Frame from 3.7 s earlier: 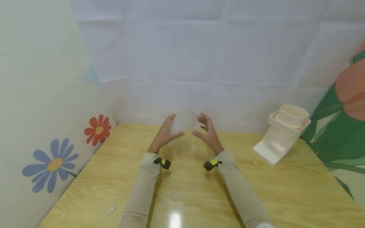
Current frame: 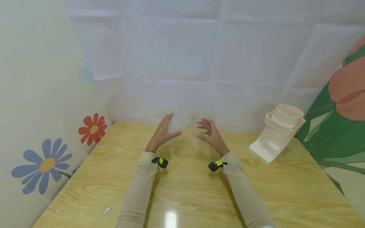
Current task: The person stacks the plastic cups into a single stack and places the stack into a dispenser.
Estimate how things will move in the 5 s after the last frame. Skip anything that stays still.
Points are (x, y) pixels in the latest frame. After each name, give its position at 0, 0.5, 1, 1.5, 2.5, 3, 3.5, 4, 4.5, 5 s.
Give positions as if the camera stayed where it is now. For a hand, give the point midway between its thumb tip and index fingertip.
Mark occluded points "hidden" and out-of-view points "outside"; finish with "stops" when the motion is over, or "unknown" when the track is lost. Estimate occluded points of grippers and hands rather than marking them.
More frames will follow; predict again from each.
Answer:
clear plastic cup: (199, 129) (203, 124) (204, 119) (205, 117) (203, 113) (200, 111) (197, 110) (194, 112) (191, 115) (188, 117)
right hand: (202, 127) (208, 120) (211, 116) (212, 113) (212, 108) (208, 107) (205, 107) (201, 109) (198, 111) (196, 113)

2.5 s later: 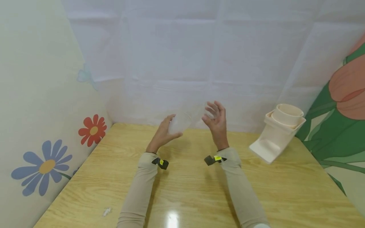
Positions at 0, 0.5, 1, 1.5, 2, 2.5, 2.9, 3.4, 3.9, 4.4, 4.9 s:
clear plastic cup: (202, 113) (199, 111) (196, 111) (193, 112) (190, 115) (187, 117) (185, 119) (184, 120) (182, 122) hidden hidden
right hand: (211, 108) (207, 107) (204, 107) (200, 109) (197, 111) (195, 113) (192, 115) (190, 117) (189, 119) (188, 122) (188, 123)

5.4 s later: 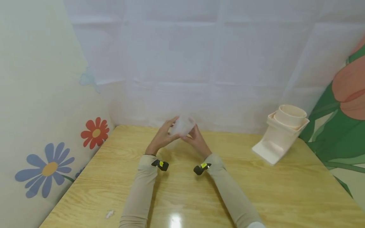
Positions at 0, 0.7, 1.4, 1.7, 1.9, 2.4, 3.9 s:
stack of clear plastic cups: (181, 128) (180, 130) (183, 131) (184, 131) (185, 132) (189, 132) (201, 129)
left hand: (181, 126) (181, 124) (182, 124) (183, 125) (184, 125) (187, 124) (200, 119)
right hand: (187, 127) (188, 125) (188, 125) (189, 125) (190, 126) (194, 125) (208, 121)

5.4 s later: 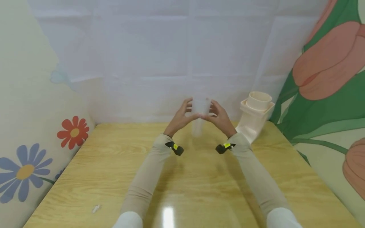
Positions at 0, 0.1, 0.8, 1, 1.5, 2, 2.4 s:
stack of clear plastic cups: (200, 115) (200, 114) (210, 111) (212, 111) (216, 109) (221, 106) (225, 104)
left hand: (198, 106) (199, 106) (208, 103) (211, 102) (214, 99) (220, 95) (224, 93)
right hand: (206, 106) (207, 106) (216, 104) (219, 104) (223, 101) (229, 98) (234, 95)

